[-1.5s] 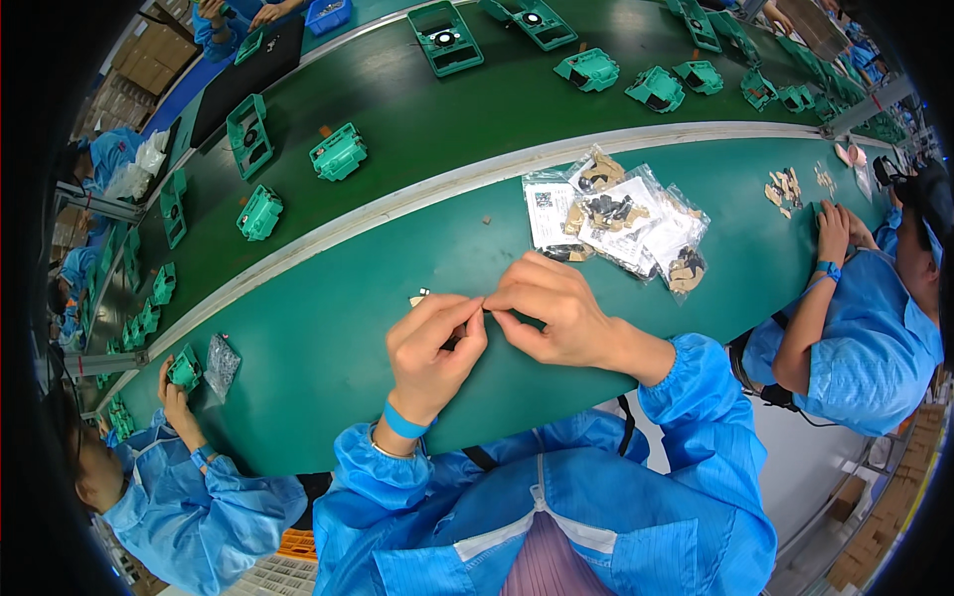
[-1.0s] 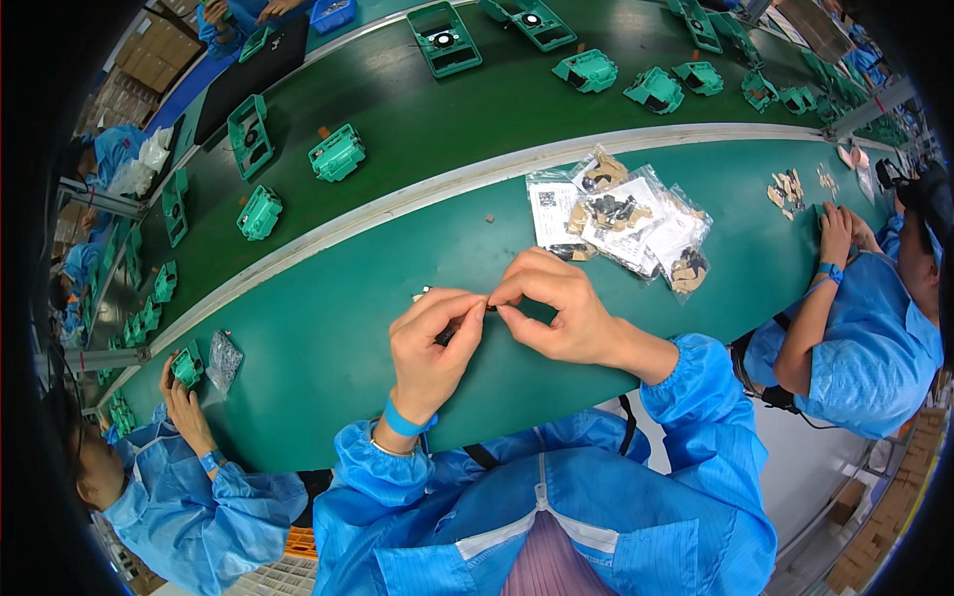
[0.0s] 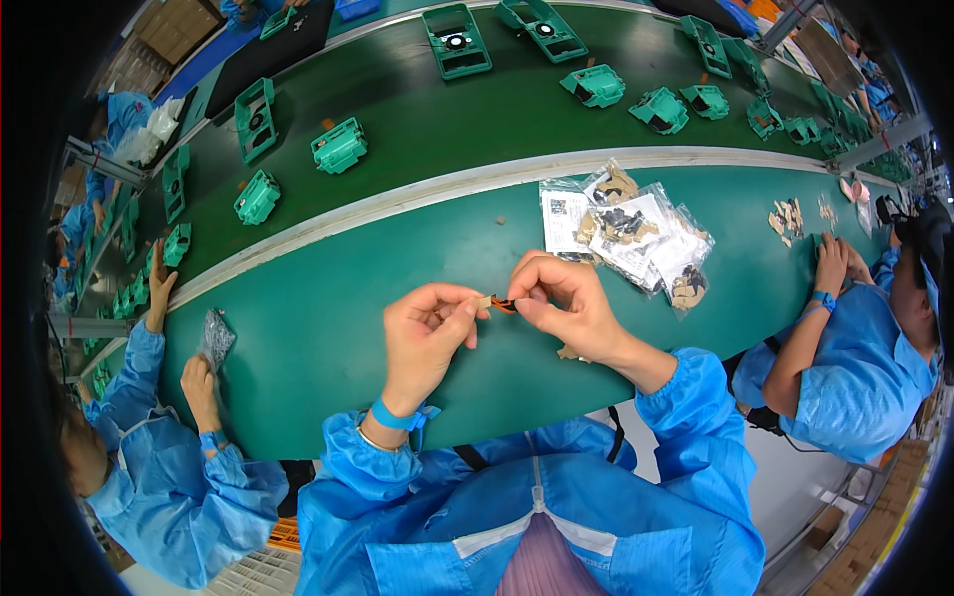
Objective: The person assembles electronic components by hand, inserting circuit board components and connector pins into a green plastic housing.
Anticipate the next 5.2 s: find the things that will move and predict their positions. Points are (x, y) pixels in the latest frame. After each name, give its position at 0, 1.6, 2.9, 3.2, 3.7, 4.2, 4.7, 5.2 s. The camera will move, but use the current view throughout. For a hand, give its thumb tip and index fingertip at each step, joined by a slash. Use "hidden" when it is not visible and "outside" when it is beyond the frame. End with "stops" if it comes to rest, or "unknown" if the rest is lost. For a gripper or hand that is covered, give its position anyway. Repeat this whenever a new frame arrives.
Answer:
black flexible circuit strip: (504, 304) (502, 297) (514, 293) (527, 278) (534, 288) (516, 304) (471, 297) (476, 326)
beige backing paper piece: (484, 301) (499, 294) (486, 293) (537, 324) hidden hidden hidden hidden
left hand: (468, 300)/(477, 297) (485, 309)/(486, 300) (476, 299)/(483, 301) (522, 323)/(524, 322) (510, 306)/(517, 309) (499, 303)/(507, 317) (471, 297)/(470, 303) (492, 323)/(484, 314)
right hand: (520, 307)/(515, 303) (509, 309)/(513, 294) (521, 297)/(521, 297) (536, 283)/(532, 277) (542, 293)/(552, 285) (534, 304)/(538, 300) (502, 324)/(512, 293) (502, 323)/(510, 310)

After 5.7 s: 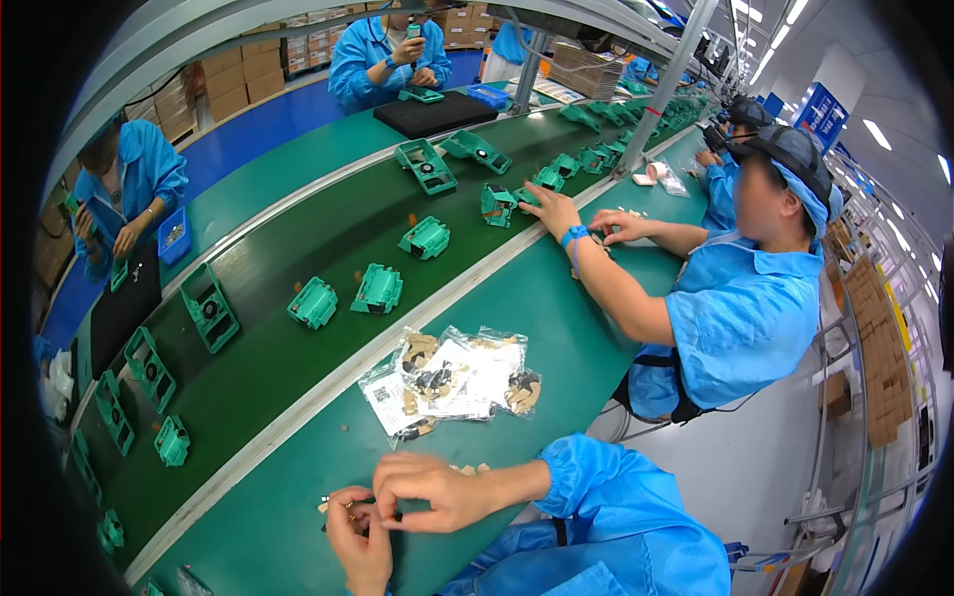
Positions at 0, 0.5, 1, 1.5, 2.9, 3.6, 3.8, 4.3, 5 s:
black flexible circuit strip: (385, 543) (403, 560) (413, 567) hidden (409, 562) (415, 559) (414, 559) (420, 554) (426, 544)
left hand: (380, 509)/(364, 495) (403, 507)/(380, 485) (412, 512)/(394, 489) (429, 520)/(404, 490) (424, 505)/(420, 491) (428, 504)/(422, 496) (427, 504)/(421, 495) (431, 502)/(426, 491) (433, 499)/(429, 486)
right hand: (395, 524)/(394, 515) (406, 564)/(405, 555) (406, 559)/(401, 556) (410, 557)/(413, 553) (398, 505)/(392, 497) stops

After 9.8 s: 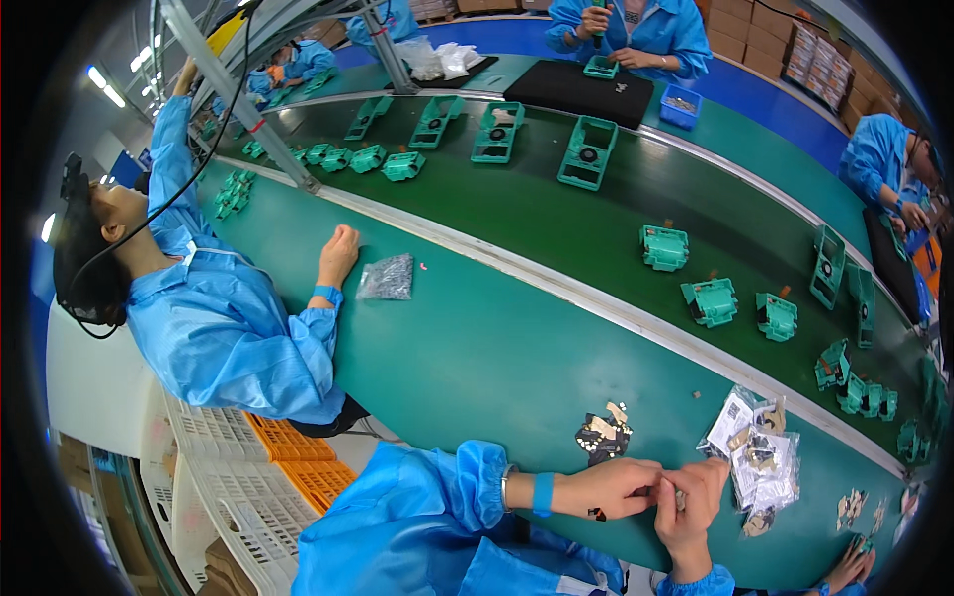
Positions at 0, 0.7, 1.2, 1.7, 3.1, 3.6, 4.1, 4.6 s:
black flexible circuit strip: (596, 514) (602, 509) (575, 505) (573, 506) (592, 505) (591, 497) (600, 507) (585, 546)
green plastic housing: (832, 365) (832, 365) (832, 365) (832, 365) (815, 363) (742, 478) (742, 483) (716, 552)
left hand: (647, 501)/(656, 493) (653, 497)/(671, 482) (639, 495)/(645, 487) (638, 496)/(642, 488) (657, 488)/(662, 483) (677, 474)/(693, 431) (684, 486)/(708, 428) (657, 531)/(706, 517)
right hand: (660, 480)/(668, 477) (663, 472)/(670, 471) (651, 467)/(660, 462) (655, 473)/(662, 467) (818, 367)/(823, 337) (764, 481)/(749, 424) (716, 505)/(761, 438) (728, 549)/(713, 490)

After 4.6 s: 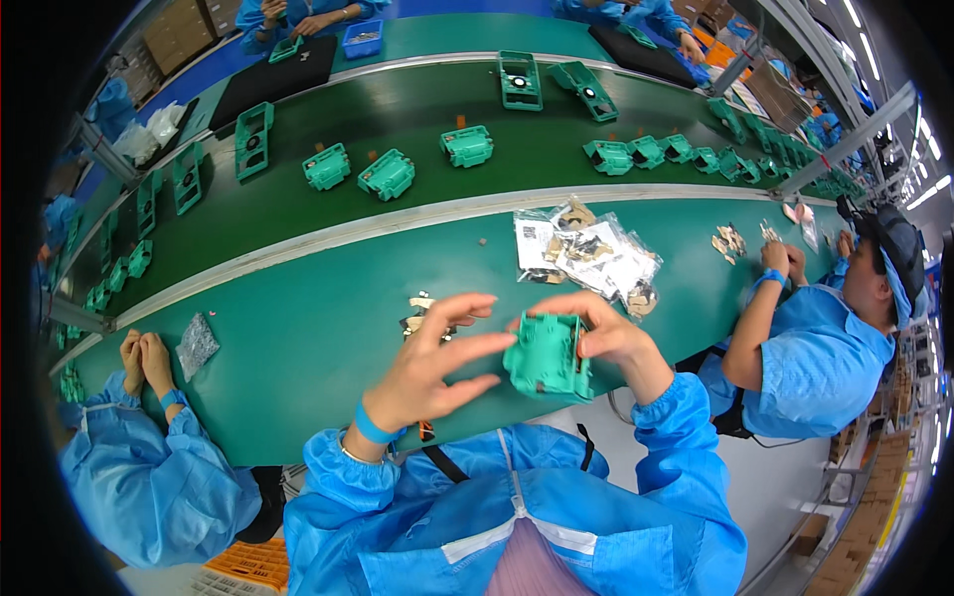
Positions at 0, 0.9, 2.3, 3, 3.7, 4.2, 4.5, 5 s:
black flexible circuit strip: (426, 431) hidden (519, 459) (543, 344) (538, 341) stops
green plastic housing: (549, 356) (498, 382) (506, 342) stops
left hand: (492, 377)/(510, 333) (496, 417)/(499, 339) (495, 350)/(495, 291) (512, 372)/(519, 344) (511, 372)/(520, 344) (514, 369)/(525, 351) stops
right hand: (573, 347)/(520, 309) (543, 330)/(532, 309) (522, 440)/(523, 437) (535, 349)/(540, 345) stops

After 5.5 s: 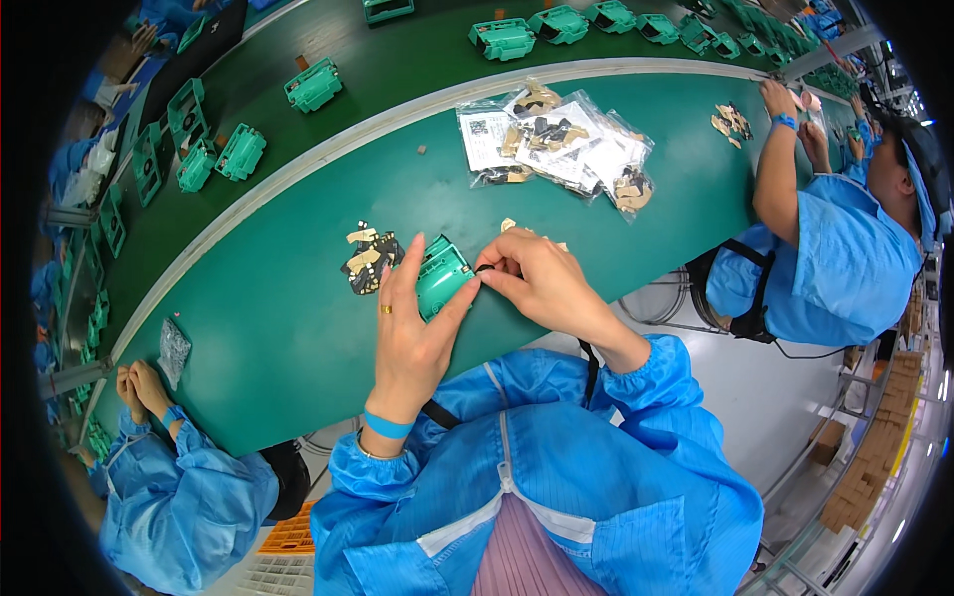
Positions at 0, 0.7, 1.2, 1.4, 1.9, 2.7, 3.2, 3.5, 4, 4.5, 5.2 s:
black flexible circuit strip: (484, 270) (477, 269) (469, 271) (463, 281) (435, 340) (428, 354) (426, 359) (424, 365) stops
green plastic housing: (443, 277) (434, 288) (433, 287) (429, 299) (409, 349) (407, 358) stops
left hand: (452, 310)/(471, 279) (445, 317)/(463, 285) (440, 321)/(470, 280) (442, 331)/(463, 292) (432, 375)/(431, 351) (435, 379)/(428, 367) (437, 380)/(431, 371) (434, 380)/(426, 376) (433, 382)/(423, 384) (439, 381)/(428, 396) (432, 376)/(427, 395)
right hand: (487, 274)/(487, 265) (477, 278)/(478, 272) (479, 277)/(475, 270) (477, 282)/(469, 273) (447, 341)/(438, 328) (440, 356)/(434, 343) (436, 358)/(430, 344) (435, 363)/(426, 348) (432, 365)/(425, 343) (420, 386)/(415, 377) (425, 378)/(409, 379)

